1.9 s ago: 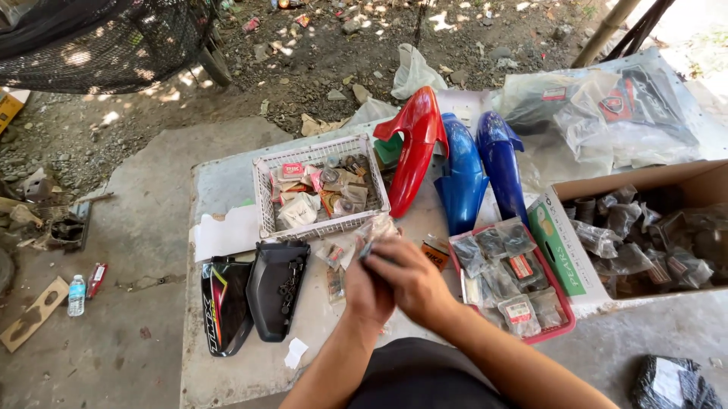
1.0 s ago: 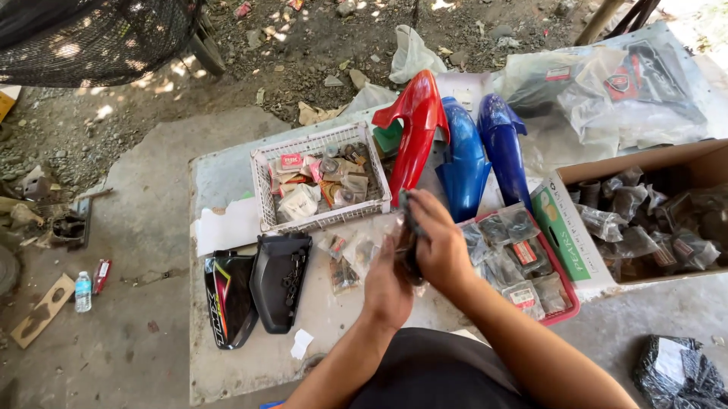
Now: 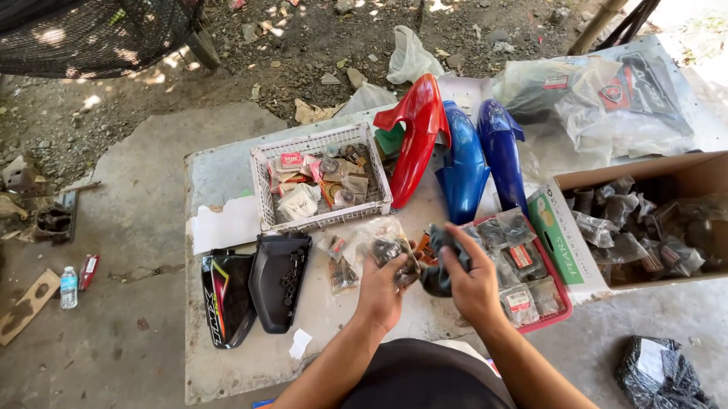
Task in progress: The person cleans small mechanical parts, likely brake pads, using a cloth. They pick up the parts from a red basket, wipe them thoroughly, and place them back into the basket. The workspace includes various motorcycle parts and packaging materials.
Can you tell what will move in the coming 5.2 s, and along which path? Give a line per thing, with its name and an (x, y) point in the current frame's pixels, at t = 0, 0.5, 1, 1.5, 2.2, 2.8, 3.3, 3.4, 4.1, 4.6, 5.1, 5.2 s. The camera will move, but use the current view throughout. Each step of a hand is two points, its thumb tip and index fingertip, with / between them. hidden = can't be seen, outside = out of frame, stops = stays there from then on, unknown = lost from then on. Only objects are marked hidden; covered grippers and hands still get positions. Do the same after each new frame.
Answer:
blue-grey cleaning cloth: (441, 261) (422, 245) (390, 259) (389, 242) (382, 277) (415, 245) (391, 266) (386, 295) (390, 268) (401, 232) (395, 247) (385, 263)
clear packet of dark parts: (390, 254) (419, 220) (393, 244) (382, 267) (390, 252) (395, 277) (390, 282) (393, 252) (397, 280) (391, 266) (388, 263) (389, 241)
left hand: (403, 256)/(393, 235) (418, 272)/(413, 230) (400, 277)/(402, 249) (393, 292)/(390, 249) (410, 299)/(402, 253) (402, 300)/(400, 251) (400, 297)/(398, 256) (401, 296)/(399, 255) (397, 299)/(402, 257) (393, 293)/(386, 232) (395, 288)/(386, 234) (394, 290)/(386, 245)
right hand: (443, 254)/(445, 224) (442, 279)/(419, 235) (403, 273)/(385, 256) (401, 261)/(379, 244) (393, 304)/(371, 292) (430, 253)/(405, 241) (407, 267)/(387, 251) (392, 292)/(365, 277) (412, 282)/(388, 267) (409, 242)/(399, 220) (404, 259)/(392, 239) (397, 274)/(377, 259)

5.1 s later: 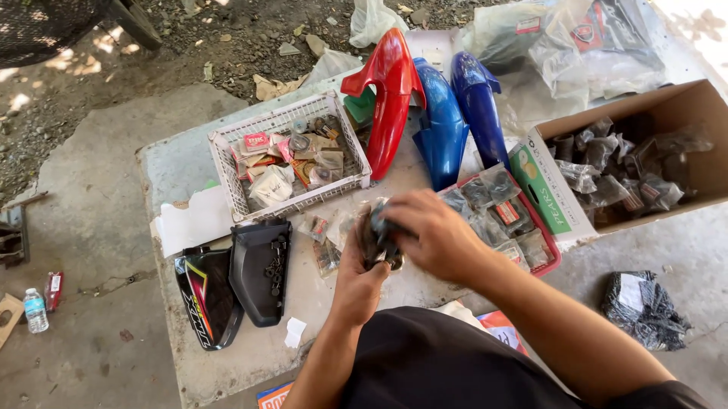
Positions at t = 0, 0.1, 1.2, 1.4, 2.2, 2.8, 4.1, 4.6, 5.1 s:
blue-grey cleaning cloth: (384, 224) (376, 243) (377, 249) (398, 216) (405, 211) (388, 239) (397, 246) (405, 244) (435, 230)
clear packet of dark parts: (379, 241) (376, 217) (387, 226) (390, 250) (386, 243) (370, 233) (367, 218) (374, 222) (400, 215)
left hand: (389, 266)/(372, 210) (388, 268)/(374, 222) (402, 271)/(383, 216) (400, 272)/(386, 221) (399, 270)/(378, 216) (360, 235)/(373, 228) (346, 215)/(362, 201) (389, 233)/(380, 213) (409, 225)/(404, 209)
right hand: (395, 236)/(380, 216) (390, 253)/(366, 240) (376, 261)/(364, 245) (399, 223)/(392, 209) (407, 216)/(399, 204) (394, 244)/(384, 229) (393, 258)/(386, 253) (407, 249)/(388, 227) (451, 235)/(424, 221)

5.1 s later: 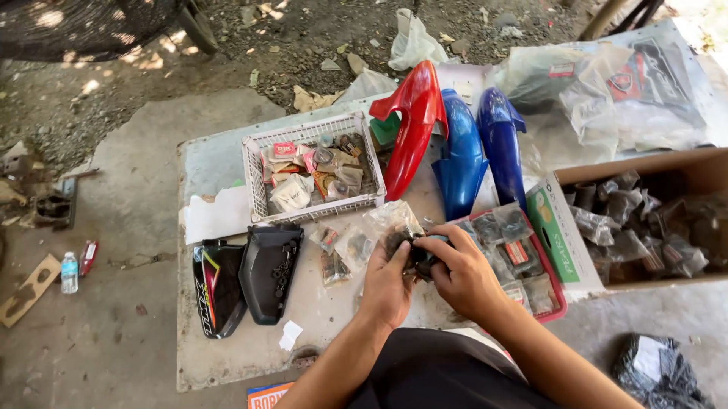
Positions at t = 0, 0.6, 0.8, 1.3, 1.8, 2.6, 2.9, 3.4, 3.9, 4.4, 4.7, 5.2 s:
blue-grey cleaning cloth: (425, 254) (449, 230) (445, 219) (487, 226) (477, 238) (465, 245) (452, 232) (480, 200) (415, 229) (464, 293) (487, 330) (493, 359)
clear packet of dark parts: (398, 234) (428, 207) (427, 202) (470, 198) (457, 211) (469, 208) (430, 215) (442, 218) (399, 228) (431, 242) (469, 273) (480, 324)
left hand: (405, 245)/(402, 230) (432, 209)/(434, 205) (436, 207)/(438, 205) (476, 207)/(485, 193) (469, 221)/(481, 207) (474, 217)/(481, 202) (431, 226)/(449, 220) (428, 213)/(445, 200) (407, 234)/(414, 220) (427, 235)/(429, 217) (466, 258)/(466, 259) (444, 303)/(432, 295)
right hand: (441, 262)/(416, 243) (463, 237)/(449, 219) (456, 233)/(453, 223) (506, 242)/(514, 247) (495, 246)/(489, 227) (491, 258)/(479, 234) (468, 252)/(471, 249) (488, 203)/(484, 172) (432, 239)/(415, 211) (457, 260)/(454, 281) (478, 299)/(479, 308) (489, 342)/(487, 346)

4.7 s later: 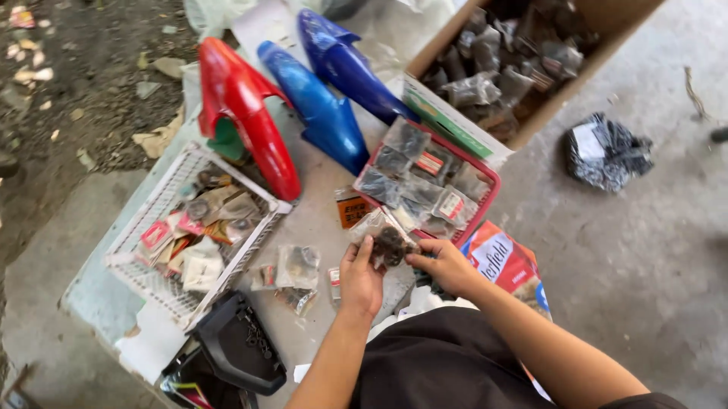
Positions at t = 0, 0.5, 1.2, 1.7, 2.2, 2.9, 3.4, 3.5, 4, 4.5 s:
blue-grey cleaning cloth: (432, 282) (465, 274) (454, 241) (453, 199) hidden hidden hidden hidden hidden (369, 274)
clear packet of dark parts: (386, 241) (438, 250) (426, 219) (431, 167) (426, 161) (430, 146) stops
left hand: (370, 237)/(371, 237) (400, 255)/(388, 251) (413, 208)/(399, 218) (411, 160)/(410, 157) (419, 178)/(424, 155) (420, 223)/(408, 205) (421, 236)/(407, 219) (406, 230)/(399, 214) (301, 287)/(296, 290) (319, 299)/(320, 300)
right hand: (408, 260)/(414, 266) (453, 262)/(454, 267) (441, 225)/(442, 229) (447, 181)/(446, 183) (430, 176)/(430, 154) (425, 208)/(413, 190) (417, 214)/(409, 195) (407, 217)/(399, 197) (331, 273)/(332, 264) (346, 279)/(354, 266)

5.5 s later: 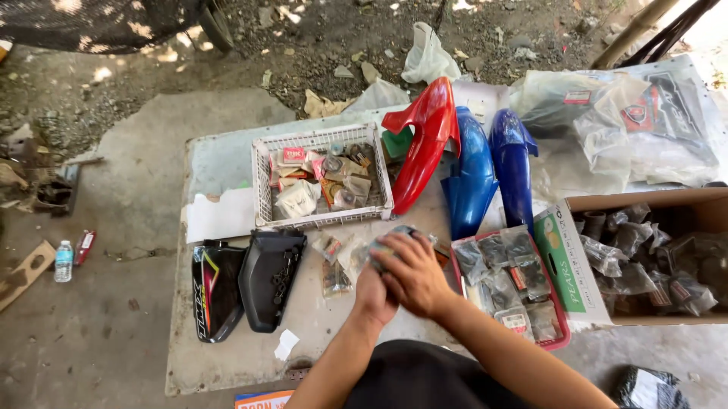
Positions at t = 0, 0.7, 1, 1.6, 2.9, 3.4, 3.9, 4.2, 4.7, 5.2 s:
blue-grey cleaning cloth: (395, 241) (420, 227) (409, 240) (433, 232) (388, 304) (403, 284) (404, 264) (398, 265) (439, 276) (459, 270)
clear parts packet with red label: (373, 250) (398, 260) (393, 260) (386, 253) (377, 251) (374, 251) (373, 246) (368, 239) (385, 253) (403, 267)
left hand: (376, 249)/(395, 249) (365, 247)/(385, 221) (363, 247)/(382, 220) (345, 236)/(358, 211) (346, 244)/(342, 212) (382, 251)/(376, 238) (379, 249)/(371, 233) (376, 247)/(369, 229) (369, 239)/(384, 232) (385, 253)/(384, 261)
right hand: (382, 277)/(371, 252) (426, 225)/(420, 223) (407, 237)/(403, 232) (440, 239)/(430, 228) (389, 312)/(380, 302) (411, 289)/(397, 278) (412, 265)/(400, 258) (403, 273)/(396, 261) (414, 257)/(421, 247) (441, 265)/(442, 233)

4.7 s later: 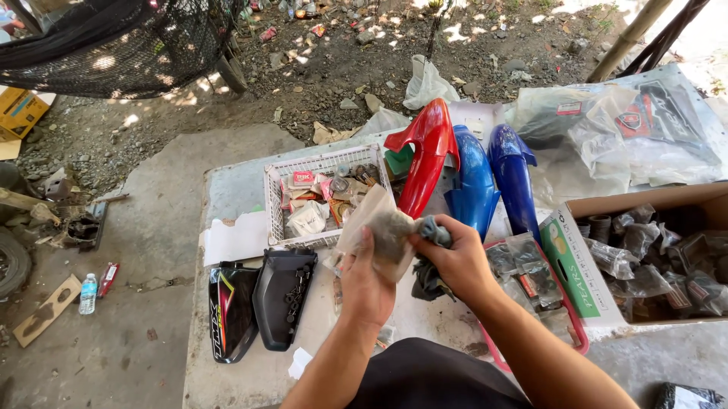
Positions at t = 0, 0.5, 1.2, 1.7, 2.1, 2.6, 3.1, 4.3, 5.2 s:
blue-grey cleaning cloth: (431, 257) (448, 246) (443, 224) (385, 261) (394, 258) (378, 245) (414, 220) (389, 242) (386, 266)
clear parts packet with red label: (378, 235) (397, 250) (404, 256) (356, 232) (370, 239) (366, 248) (390, 249) (395, 271) (362, 250)
left hand: (363, 226)/(377, 220) (380, 241)/(380, 250) (386, 253)/(395, 221) (333, 246)/(359, 231) (348, 249)/(368, 234) (370, 257)/(381, 235) (368, 247)/(393, 237) (397, 250)/(404, 251) (368, 256)/(366, 253)
right hand: (407, 241)/(412, 232) (430, 243)/(429, 214) (450, 209)/(442, 180) (387, 295)/(383, 251) (404, 242)/(402, 233) (389, 238)/(372, 228) (417, 220)/(409, 206) (402, 236)/(390, 221) (375, 261)/(371, 248)

